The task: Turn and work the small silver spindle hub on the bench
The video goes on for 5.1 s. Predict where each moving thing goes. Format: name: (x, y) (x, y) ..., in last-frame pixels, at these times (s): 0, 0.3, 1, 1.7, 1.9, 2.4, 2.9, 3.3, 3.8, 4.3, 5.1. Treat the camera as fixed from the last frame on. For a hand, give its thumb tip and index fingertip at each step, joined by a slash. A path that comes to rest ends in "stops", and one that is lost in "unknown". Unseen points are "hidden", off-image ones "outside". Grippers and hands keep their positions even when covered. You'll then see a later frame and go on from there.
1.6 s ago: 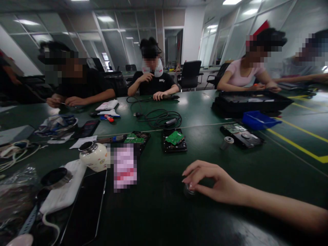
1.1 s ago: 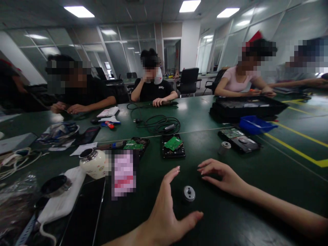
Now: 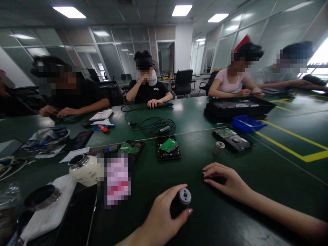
left hand: (188, 212)/(187, 186) (188, 211)/(187, 186) (189, 209)/(187, 196) (188, 209)/(188, 192) (188, 209)/(188, 191) (189, 210)/(188, 187) (188, 209)/(188, 191) (189, 208)/(190, 199) (190, 209)/(191, 188) (190, 209)/(190, 188) (189, 208)/(189, 198)
right hand: (208, 181)/(205, 178) (207, 181)/(204, 182) (188, 196)/(181, 202) (185, 197)/(178, 194) (186, 197)/(181, 193) (200, 172)/(197, 169) (190, 194)/(188, 197) (185, 203)/(181, 203) (198, 165)/(197, 162) (198, 173)/(197, 169) (186, 199)/(183, 200)

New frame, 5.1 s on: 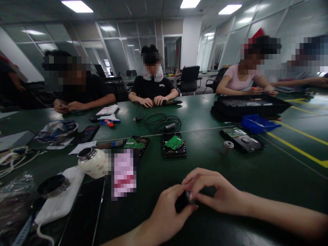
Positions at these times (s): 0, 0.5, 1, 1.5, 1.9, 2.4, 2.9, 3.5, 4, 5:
left hand: (196, 207)/(196, 197) (197, 209)/(197, 187) (196, 208)/(197, 186) (197, 209)/(197, 187) (197, 207)/(197, 186) (197, 208)/(197, 186) (197, 208)/(197, 187) (197, 208)/(197, 194) (197, 208)/(197, 196) (197, 208)/(197, 189)
right hand: (194, 197)/(192, 199) (205, 171)/(202, 167) (216, 169)/(211, 162) (217, 174)/(212, 173) (215, 171)/(208, 170) (213, 173)/(205, 170) (214, 173)/(207, 170) (204, 198)/(188, 199) (201, 199)/(184, 202) (199, 196)/(185, 188)

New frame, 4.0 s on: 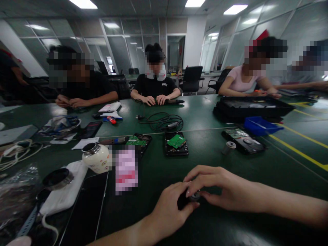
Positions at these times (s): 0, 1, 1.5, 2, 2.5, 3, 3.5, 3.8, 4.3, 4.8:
left hand: (198, 205)/(199, 193) (198, 205)/(199, 187) (198, 206)/(198, 190) (198, 206)/(199, 185) (198, 205)/(199, 187) (198, 205)/(198, 189) (198, 204)/(198, 191) (198, 206)/(199, 185) (197, 205)/(199, 184) (195, 204)/(196, 194)
right hand: (204, 195)/(187, 198) (202, 193)/(189, 185) (200, 188)/(193, 177) (205, 165)/(202, 156) (205, 187)/(200, 179) (199, 193)/(193, 189) (198, 194)/(192, 188) (208, 166)/(205, 156) (208, 176)/(206, 170) (198, 198)/(192, 195)

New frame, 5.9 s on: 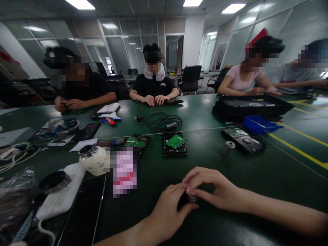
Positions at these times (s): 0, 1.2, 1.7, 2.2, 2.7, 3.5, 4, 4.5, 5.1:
left hand: (195, 207)/(195, 192) (197, 207)/(197, 185) (197, 208)/(198, 185) (197, 208)/(197, 186) (197, 208)/(197, 187) (192, 206)/(198, 188) (196, 207)/(195, 187) (196, 208)/(196, 189) (195, 211)/(190, 178)
right hand: (194, 195)/(188, 193) (205, 166)/(201, 158) (215, 171)/(210, 163) (217, 167)/(215, 166) (202, 190)/(202, 193) (203, 204)/(201, 211) (199, 197)/(199, 199) (197, 197)/(195, 198) (199, 209)/(188, 174)

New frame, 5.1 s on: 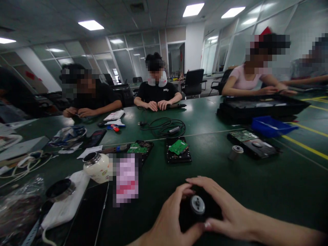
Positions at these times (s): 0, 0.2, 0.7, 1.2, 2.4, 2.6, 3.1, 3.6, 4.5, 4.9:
left hand: (200, 225)/(193, 188) (193, 217)/(188, 187) (198, 227)/(210, 209) (198, 223)/(208, 203) (179, 178)/(180, 174) (195, 195)/(196, 192) (202, 202)/(203, 197) (202, 206)/(201, 197) (179, 179)/(180, 176) (200, 203)/(200, 197)
right hand: (204, 223)/(191, 183) (202, 233)/(187, 185) (201, 224)/(185, 189) (201, 222)/(185, 190) (199, 223)/(184, 190) (199, 223)/(184, 189) (199, 224)/(184, 189) (200, 222)/(184, 190) (199, 225)/(187, 196) (200, 224)/(188, 198)

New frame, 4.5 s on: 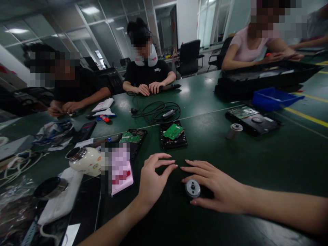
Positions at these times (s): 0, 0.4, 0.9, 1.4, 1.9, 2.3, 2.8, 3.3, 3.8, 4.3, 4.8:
left hand: (174, 165)/(174, 162) (195, 189)/(194, 184) (191, 192)/(194, 180) (179, 173)/(182, 170) (174, 168)/(172, 164) (188, 183)/(190, 180) (193, 197)/(195, 174) (190, 189)/(197, 182) (189, 188)/(200, 180) (188, 195)/(202, 184) (191, 189)/(197, 185)

